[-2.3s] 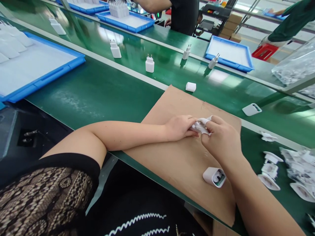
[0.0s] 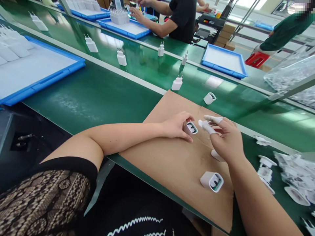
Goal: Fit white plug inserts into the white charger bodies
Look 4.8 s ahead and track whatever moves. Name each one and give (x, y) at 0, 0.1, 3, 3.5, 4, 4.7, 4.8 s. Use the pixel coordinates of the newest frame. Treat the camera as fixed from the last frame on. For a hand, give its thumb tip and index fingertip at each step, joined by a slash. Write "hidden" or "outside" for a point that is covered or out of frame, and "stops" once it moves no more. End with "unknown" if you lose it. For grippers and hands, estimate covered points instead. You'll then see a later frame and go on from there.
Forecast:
white charger body: (190, 128) (191, 129) (160, 68) stops
white charger body: (210, 98) (210, 98) hidden (195, 137) (199, 141) (193, 137) (194, 137)
handful of white plug inserts: hidden hidden (253, 139) (258, 138) (243, 147) (202, 139) (203, 139)
right hand: (210, 129)/(204, 118) (209, 132)/(202, 118) (245, 142)/(255, 137) (255, 138)/(257, 133) (243, 134)/(239, 136) (207, 140)/(199, 136) (210, 141)/(202, 137)

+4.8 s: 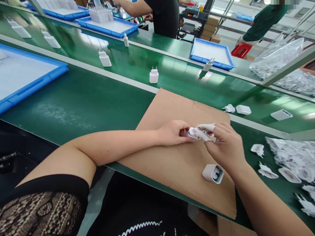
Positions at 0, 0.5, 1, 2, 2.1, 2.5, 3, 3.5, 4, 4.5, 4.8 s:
white charger body: (192, 134) (195, 137) (199, 109) (127, 55) stops
white charger body: (243, 109) (243, 109) (243, 109) (243, 109) (243, 109) (223, 107) (192, 102) (188, 125) (192, 126) stops
handful of white plug inserts: (264, 164) (264, 164) (264, 164) (275, 144) (282, 146) (276, 148) (261, 144) (211, 123) (212, 121) (213, 119) (207, 121)
left hand: (196, 142)/(193, 135) (194, 142)/(193, 129) (191, 112)/(186, 112) (206, 101)/(205, 91) (208, 97)/(208, 88) (226, 110)/(225, 94) (203, 111)/(205, 97) (195, 137)/(191, 123) (200, 118)/(201, 117) (198, 118)/(201, 112) (195, 131)/(196, 111)
right hand: (208, 135)/(200, 132) (207, 137)/(207, 144) (262, 153)/(267, 152) (268, 137)/(268, 132) (278, 138)/(275, 133) (263, 138)/(266, 133) (255, 147)/(251, 137) (212, 127)/(203, 116) (205, 121)/(204, 114) (208, 117)/(207, 103) (203, 121)/(204, 117)

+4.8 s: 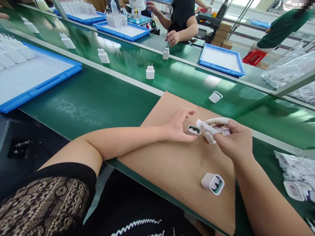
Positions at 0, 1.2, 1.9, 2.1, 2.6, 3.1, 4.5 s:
white charger body: (194, 130) (192, 134) (220, 99) (220, 92) (169, 78) stops
white charger body: (216, 97) (216, 97) (216, 97) (216, 97) (216, 97) (183, 76) (198, 130)
handful of white plug inserts: (209, 128) (201, 132) (237, 122) (234, 121) (229, 119) (226, 122) (205, 129)
left hand: (196, 137)/(199, 117) (196, 136)/(190, 126) (202, 99)/(197, 101) (199, 95)/(196, 93) (177, 86)/(176, 80) (177, 78)/(176, 73) (200, 134)/(200, 128)
right hand: (205, 128)/(206, 124) (204, 134)/(199, 130) (243, 110)/(241, 110) (232, 114)/(234, 111) (226, 113)/(226, 114) (221, 117)/(224, 114) (211, 132)/(201, 129)

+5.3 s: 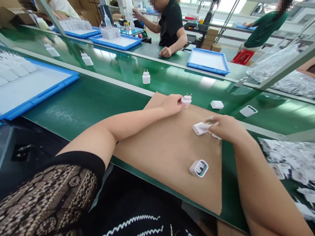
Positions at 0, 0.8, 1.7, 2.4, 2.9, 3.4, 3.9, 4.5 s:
white charger body: (187, 100) (97, 55) stops
white charger body: (217, 104) (208, 101) (181, 126) (172, 126) (170, 126) (167, 126) (165, 126) (175, 129)
white charger body: (200, 128) (187, 124) stops
handful of white plug inserts: (211, 125) (190, 129) (203, 119) (192, 123) (184, 126) (180, 127) (181, 128) (184, 128)
left hand: (184, 105)/(183, 105) (207, 104)/(204, 98) (180, 132)/(181, 125) (181, 135)/(181, 129) (181, 134)/(182, 129) (181, 134)/(181, 130) (182, 134)/(180, 131) (180, 133)/(177, 127)
right hand: (208, 128)/(205, 122) (193, 130)/(192, 125) (201, 123)/(201, 116) unknown

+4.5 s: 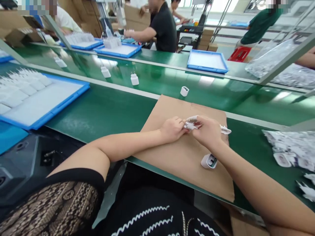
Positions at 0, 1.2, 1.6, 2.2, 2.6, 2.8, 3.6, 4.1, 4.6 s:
white charger body: (188, 126) (159, 81) (155, 76) (114, 68) stops
white charger body: (185, 91) (185, 91) (185, 91) (147, 78) (163, 76) (172, 79) (177, 125) (176, 127) (175, 123)
handful of white plug inserts: hidden hidden hidden hidden (257, 153) (243, 149) hidden hidden (231, 125)
left hand: (188, 130)/(184, 125) (158, 88)/(157, 87) (153, 86)/(151, 81) (164, 89)/(163, 84) (164, 84)/(168, 79) (173, 87)/(178, 81) (182, 136)/(183, 121) (182, 135)/(182, 130) (179, 130)/(181, 125)

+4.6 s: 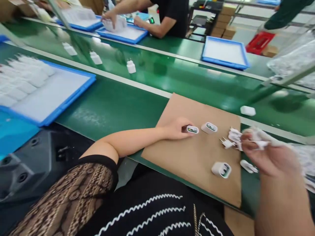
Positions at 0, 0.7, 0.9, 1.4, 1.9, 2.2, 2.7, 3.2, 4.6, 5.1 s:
white charger body: (191, 130) (191, 127) (192, 127) (192, 126) (191, 126) (191, 126) (191, 127) (191, 127) (230, 137) (196, 101)
handful of white plug inserts: (255, 140) (211, 125) (210, 125) (207, 127) (200, 126) (198, 127) (197, 127) (198, 127) (260, 156) (242, 122)
left hand: (194, 135)/(195, 129) (188, 134)/(195, 122) (191, 135)/(197, 123) (193, 135)/(192, 125) (196, 134)/(192, 127) (195, 133)/(192, 127) (194, 133)/(195, 123) (193, 134)/(192, 125) (240, 163)/(222, 132) (200, 105)/(198, 99)
right hand: (258, 129)/(250, 138) (208, 129)/(207, 116) (207, 126)/(208, 119) (207, 129)/(203, 125) (202, 125)/(199, 122) (200, 126)/(196, 123) (199, 126)/(203, 132) (199, 127)/(204, 131) (229, 145)/(251, 126) (228, 125)/(238, 103)

